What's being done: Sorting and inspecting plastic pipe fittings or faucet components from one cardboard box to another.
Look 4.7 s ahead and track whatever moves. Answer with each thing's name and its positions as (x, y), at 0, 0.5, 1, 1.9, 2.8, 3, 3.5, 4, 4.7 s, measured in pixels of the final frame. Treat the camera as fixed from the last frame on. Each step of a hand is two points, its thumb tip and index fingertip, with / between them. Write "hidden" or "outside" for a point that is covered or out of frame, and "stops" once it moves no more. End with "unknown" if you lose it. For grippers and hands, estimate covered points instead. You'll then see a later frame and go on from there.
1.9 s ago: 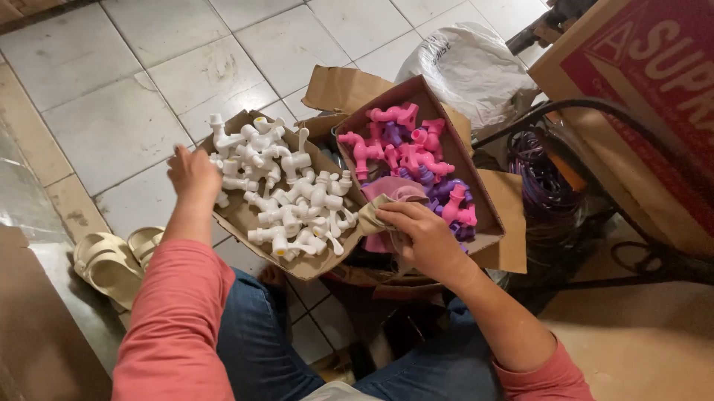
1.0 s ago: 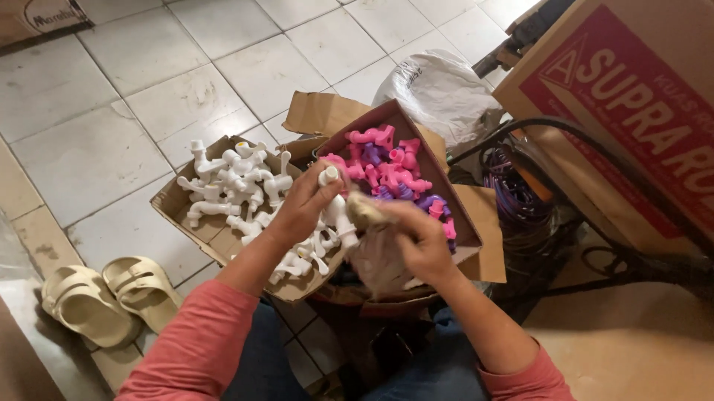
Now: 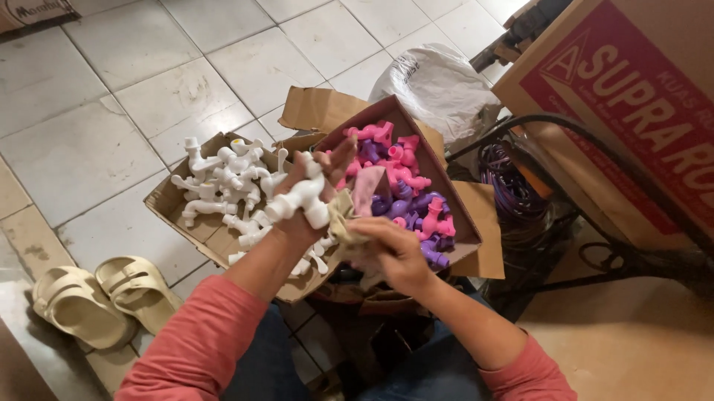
beige and pink cloth: (357, 223) (354, 245) (375, 236) (365, 216) (380, 231) (407, 233) (368, 197) (374, 230) (373, 229)
white plastic faucet: (303, 195) (346, 194) (369, 175) (360, 165) (383, 216) (385, 229) (358, 179) (373, 176) hidden
left hand: (332, 139)/(349, 146) (343, 180)/(362, 185) (345, 180)/(362, 159) (336, 163)/(352, 153) (377, 194)/(397, 200) (387, 201)/(396, 203) (340, 167)/(343, 180) (367, 185)/(359, 193) (198, 216)/(192, 208)
right hand: (371, 238)/(350, 226) (361, 220)/(368, 194) (374, 206)/(400, 160) (381, 224)/(379, 204) (392, 188)/(406, 181) (449, 168)/(443, 163) (358, 223)/(337, 210) (373, 203)/(391, 177) (374, 216)/(371, 202)

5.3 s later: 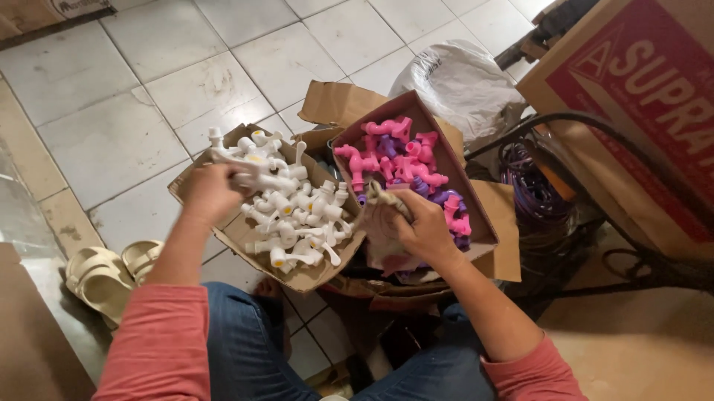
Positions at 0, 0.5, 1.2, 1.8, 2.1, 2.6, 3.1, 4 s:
beige and pink cloth: (383, 226) (380, 230) (393, 220) (397, 220) (414, 210) (388, 199) (357, 221) (382, 230)
white plastic faucet: (252, 174) (369, 203) (383, 173) (384, 197) (380, 227) (368, 167) (342, 200) (354, 218)
left hand: (244, 199)/(243, 185) (361, 231)/(373, 214) (375, 196)/(369, 183) (373, 214)/(387, 196) (368, 235)/(375, 224) (356, 182)/(368, 164) (338, 173)/(343, 188) (365, 181)/(375, 195)
right hand: (389, 210)/(381, 195) (387, 206)/(382, 204) (400, 179)/(409, 177) (384, 206)/(396, 188) (406, 193)/(428, 175) (367, 223)/(345, 204) (364, 241)/(351, 212) (372, 259)/(374, 244)

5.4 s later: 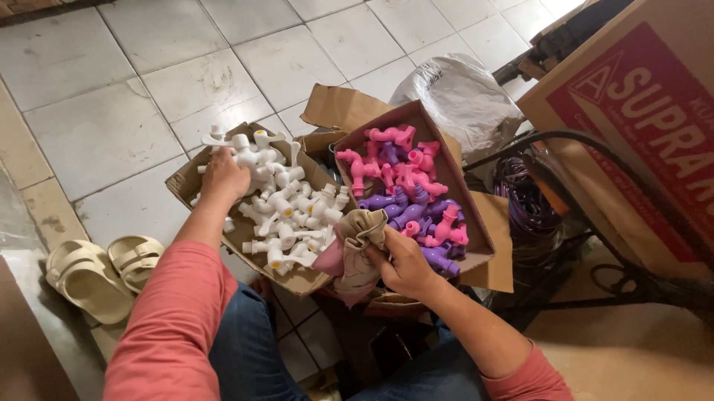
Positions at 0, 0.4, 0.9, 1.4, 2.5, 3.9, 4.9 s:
beige and pink cloth: (355, 251) (376, 221) (398, 215) (410, 212) (399, 225) (367, 228) (372, 238)
white plastic faucet: (243, 163) (340, 175) (393, 180) (395, 190) (381, 239) (282, 152) hidden
left hand: (241, 170)/(232, 159) (323, 186)/(324, 163) (384, 188)/(377, 176) (392, 201)/(392, 184) (374, 197)/(408, 222) (304, 147)/(285, 146) (234, 132)/(211, 122)
right hand: (366, 246)/(365, 236) (382, 212)/(391, 196) (394, 198)/(428, 176) (387, 209)/(408, 186) (387, 209)/(387, 212) (356, 240)/(355, 212) (370, 234)/(359, 209)

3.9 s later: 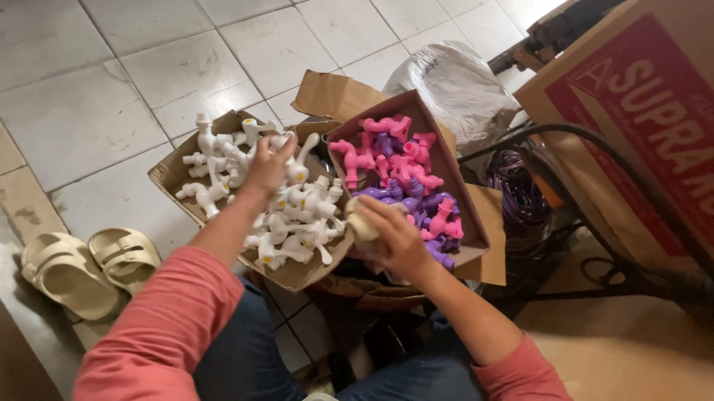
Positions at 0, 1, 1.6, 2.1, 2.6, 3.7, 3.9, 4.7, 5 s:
beige and pink cloth: (366, 226) (371, 236) (399, 225) (400, 218) (388, 235) (386, 224) (370, 224) (432, 231) (412, 248)
white plastic faucet: (207, 137) (215, 123) (400, 192) (395, 183) (389, 170) (387, 176) (376, 166) (399, 237) (400, 253)
left hand: (298, 140)/(278, 138) (224, 123)/(198, 113) (393, 202)/(390, 183) (393, 191)/(391, 174) (384, 178)/(389, 160) (365, 164)/(375, 170) (357, 162)/(366, 153) (380, 204)/(395, 241) (386, 211)/(392, 247)
right hand: (354, 238)/(354, 209) (369, 232)/(358, 206) (409, 194)/(405, 194) (385, 212)/(397, 185) (395, 204)/(398, 181) (401, 222)/(390, 207) (379, 237)/(352, 215) (473, 215)/(450, 195) (439, 211)/(408, 223)

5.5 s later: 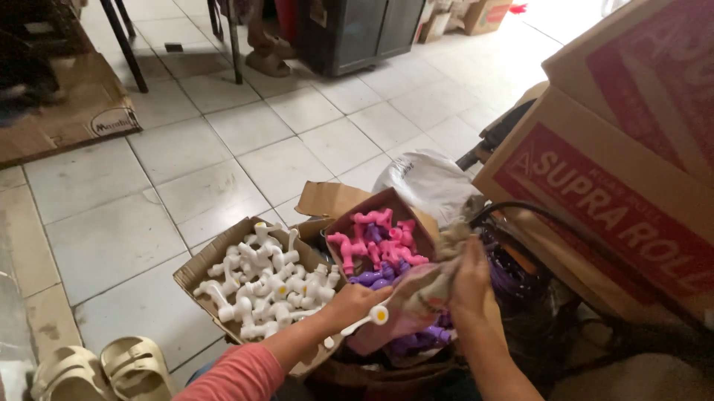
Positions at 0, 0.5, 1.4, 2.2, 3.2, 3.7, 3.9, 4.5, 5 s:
beige and pink cloth: (422, 295) (384, 305) (396, 302) (393, 300) (380, 287) (397, 283) (436, 290) (413, 283) (404, 295)
white plastic faucet: (374, 315) (358, 314) (254, 251) hidden hidden hidden hidden hidden hidden
white plastic faucet: (266, 236) (266, 236) (266, 236) (282, 231) (376, 265) (358, 258) (362, 258) (378, 286) (396, 321)
left hand: (392, 287)/(367, 310) (370, 284)/(365, 299) (257, 252)/(254, 241) (275, 228)/(280, 218) (355, 255)/(360, 250) (338, 242)/(351, 245) (344, 238)/(354, 242) (344, 249)/(381, 258) (372, 267)/(418, 277)
right hand: (467, 242)/(453, 240) (381, 264)/(377, 272) (402, 260)/(400, 263) (406, 259)/(401, 259) (392, 288)/(382, 270) (436, 272)/(435, 266) (483, 271)/(488, 259) (438, 284)/(432, 267) (417, 314)/(444, 279)

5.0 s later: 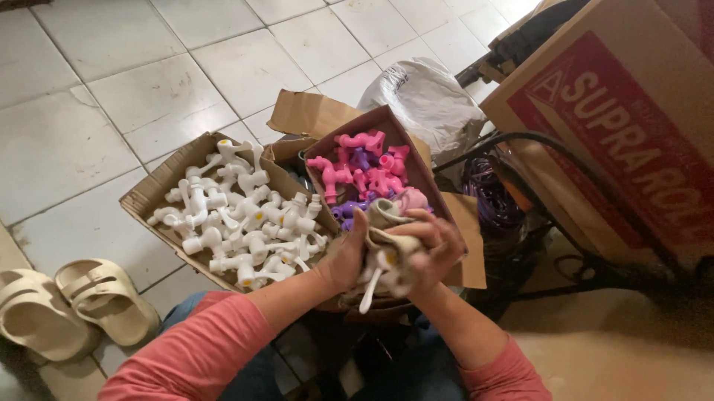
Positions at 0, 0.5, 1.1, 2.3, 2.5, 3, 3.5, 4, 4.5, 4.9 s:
beige and pink cloth: (393, 236) (387, 224) (354, 247) (364, 287) (362, 289) (363, 286) (362, 290) (374, 222) (399, 235) (386, 219)
white plastic faucet: (382, 263) (374, 253) (325, 210) (208, 154) hidden hidden hidden hidden hidden hidden
white plastic faucet: (253, 177) (253, 177) (253, 177) (253, 177) (253, 177) (259, 166) (253, 163) (343, 184) (401, 204) (373, 185)
left hand: (357, 204)/(408, 214) (366, 218)/(398, 210) (313, 178)/(336, 186) (217, 140)/(200, 145) (230, 161)/(218, 149) (263, 163)/(247, 150) (267, 163)/(257, 165) (345, 195)/(340, 191) (378, 205)/(371, 205) (357, 192)/(369, 186)
right hand: (407, 258)/(440, 220) (386, 211)/(395, 188) (342, 236)/(343, 204) (347, 253)/(347, 247) (344, 258)/(345, 251) (342, 260)/(345, 251) (340, 261)/(343, 251) (410, 209)/(406, 183) (434, 192)/(422, 199) (369, 218)/(388, 196)

